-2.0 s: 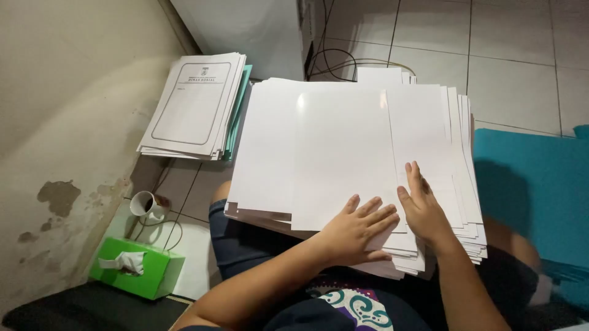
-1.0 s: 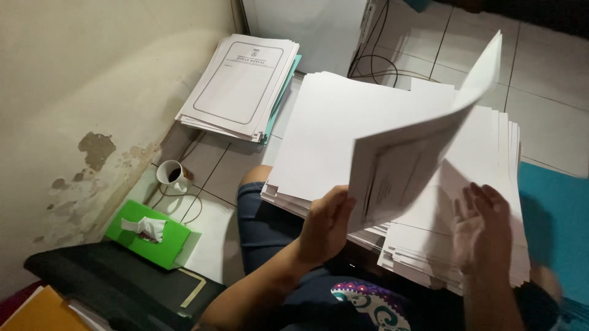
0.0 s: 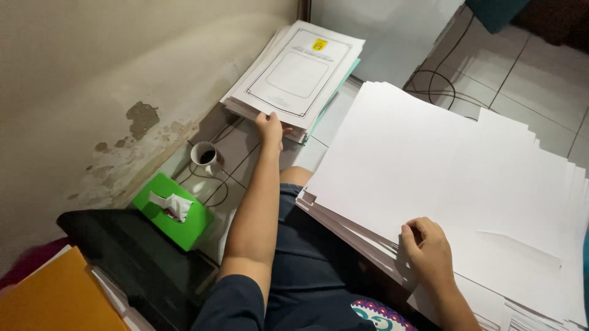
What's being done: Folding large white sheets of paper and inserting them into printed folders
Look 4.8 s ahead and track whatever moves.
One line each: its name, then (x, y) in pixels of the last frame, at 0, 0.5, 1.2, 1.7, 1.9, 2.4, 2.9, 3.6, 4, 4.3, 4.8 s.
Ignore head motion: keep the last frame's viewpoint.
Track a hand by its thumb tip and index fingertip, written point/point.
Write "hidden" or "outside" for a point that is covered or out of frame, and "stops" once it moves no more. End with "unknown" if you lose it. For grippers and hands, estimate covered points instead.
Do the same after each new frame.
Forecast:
white folder with yellow emblem: (437, 184) (437, 184) (430, 182) (434, 180) (443, 187) (449, 177) (499, 209) (437, 186) (432, 183) stops
left hand: (269, 116)/(272, 123) (378, 179)/(385, 177) (456, 269)/(457, 251) (458, 260)/(469, 257) (466, 265)/(468, 257) (443, 248)/(445, 242) (455, 259)/(457, 251) (457, 235)/(459, 208) (476, 240)/(480, 216) (466, 230)/(468, 206) (465, 227)/(465, 200)
right hand: (405, 229)/(404, 234) (456, 241)/(446, 225) (553, 297)/(567, 288) (557, 283)/(546, 318) (559, 293)/(539, 313) (571, 272)/(536, 285) (579, 309)/outside (473, 271)/(474, 247) (465, 252)/(481, 232) (479, 207)/(496, 190) (477, 203)/(498, 188)

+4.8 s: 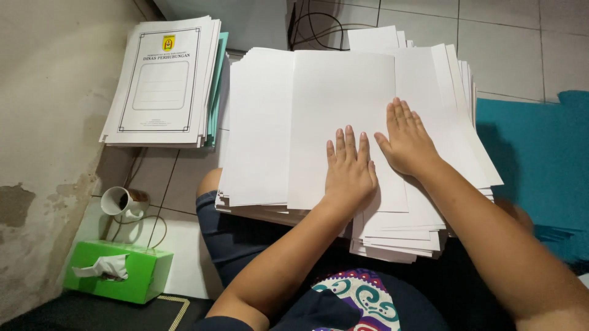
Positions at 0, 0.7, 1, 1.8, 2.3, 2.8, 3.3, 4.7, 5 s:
white folder with yellow emblem: (345, 129) (346, 131) (345, 132) (355, 132) (354, 135) (353, 136) (350, 139) (219, 81) (165, 72)
left hand: (369, 162)/(363, 136) (365, 161)/(362, 136) (370, 164)/(365, 137) (360, 52)/(345, 30) (349, 208)/(344, 176) (340, 216)/(346, 190) (333, 219)/(341, 195) (205, 159)/(201, 159) (165, 130)/(153, 129)
right hand: (375, 133)/(390, 110) (376, 126)/(391, 103) (382, 193)/(396, 165) (377, 193)/(402, 158) (382, 192)/(403, 164) (385, 193)/(405, 165) (381, 197)/(398, 172) (319, 203)/(311, 191) (319, 205)/(312, 198)

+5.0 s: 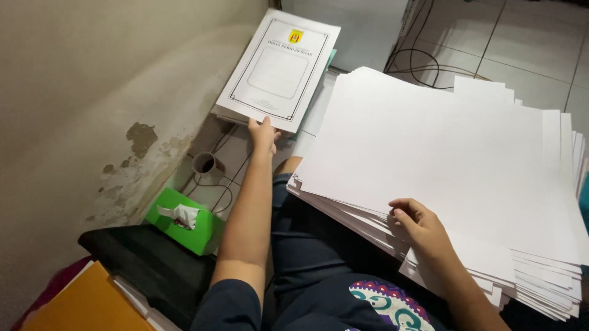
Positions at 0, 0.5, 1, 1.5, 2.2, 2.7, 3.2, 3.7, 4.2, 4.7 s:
white folder with black emblem: (433, 165) (433, 165) (434, 157) (429, 155) (405, 147) (422, 156) stops
left hand: (265, 117)/(254, 114) (387, 196)/(393, 192) (432, 234)/(433, 212) (448, 222)/(452, 213) (482, 198)/(491, 187) (437, 246)/(432, 240) (429, 218)/(446, 184) (420, 208)/(425, 206) (413, 207)/(425, 207) (413, 206)/(426, 206)
right hand: (394, 214)/(387, 207) (411, 216)/(403, 205) (549, 254)/(576, 248) (542, 252)/(556, 229) (504, 255)/(528, 223) (539, 253)/(559, 232) (506, 237)/(539, 217) (449, 219)/(473, 204) (454, 222)/(472, 204) (466, 229)/(484, 212)

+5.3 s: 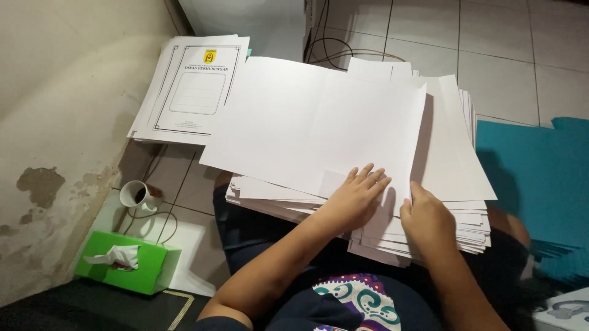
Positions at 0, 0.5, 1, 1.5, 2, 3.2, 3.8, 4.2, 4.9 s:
white folder with black emblem: (316, 131) (311, 128) (311, 125) (312, 127) (313, 125) (313, 127) (312, 126) (408, 172) (363, 149)
left hand: (376, 203)/(389, 182) (389, 209)/(395, 184) (396, 208)/(394, 179) (396, 204)/(394, 176) (397, 205)/(395, 176) (395, 208)/(386, 165) (387, 209)/(402, 188) (360, 208)/(374, 208) (295, 114)/(290, 106)
right hand: (407, 203)/(411, 185) (400, 181)/(401, 162) (396, 175)/(401, 156) (402, 108)/(412, 94) (395, 146)/(404, 130) (401, 176)/(405, 162) (389, 175)/(387, 168) (440, 189)/(442, 166) (429, 151)/(443, 136)

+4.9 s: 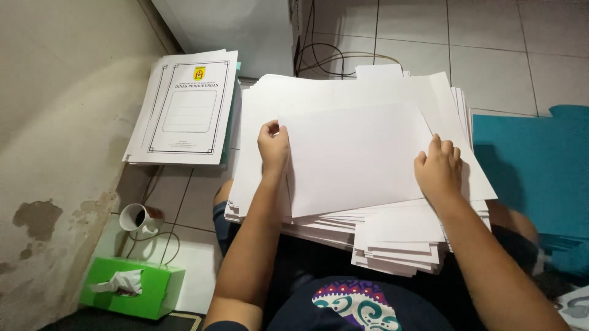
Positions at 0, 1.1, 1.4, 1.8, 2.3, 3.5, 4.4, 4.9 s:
left hand: (285, 128)/(279, 121) (334, 154)/(315, 128) (327, 150)/(310, 126) (317, 145)/(297, 125) (318, 145)/(296, 125) (370, 187)/(366, 164) (320, 134)/(310, 115) (302, 170)/(285, 147)
right hand: (424, 155)/(437, 138) (357, 152)/(373, 130) (346, 136)/(362, 113) (392, 143)/(409, 120) (344, 149)/(359, 123) (388, 164)/(411, 137) (335, 133)/(338, 113) (416, 172)/(425, 144)

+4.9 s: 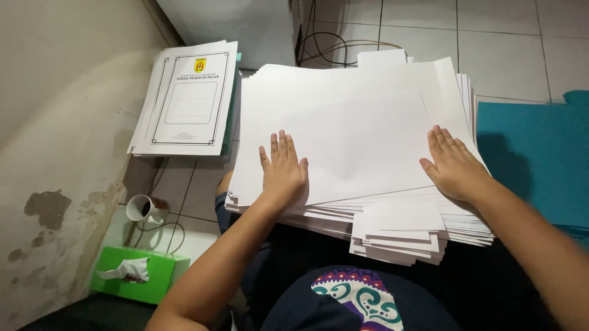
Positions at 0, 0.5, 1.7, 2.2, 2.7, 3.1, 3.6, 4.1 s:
white folder with black emblem: (361, 149) (357, 143) (361, 155) (377, 146) (379, 99) (323, 80) (186, 90) (183, 98)
left hand: (304, 156)/(288, 133) (313, 123)/(294, 106) (331, 204)/(325, 173) (290, 195)/(301, 179) (278, 192)/(291, 181) (297, 179)/(302, 175) (209, 144)/(205, 147) (207, 144)/(215, 153)
right hand: (422, 158)/(431, 129) (393, 113)/(414, 92) (417, 166)/(445, 149) (469, 162)/(469, 140) (405, 164)/(406, 146) (352, 140)/(350, 117) (320, 167)/(332, 143) (320, 166)/(331, 141)

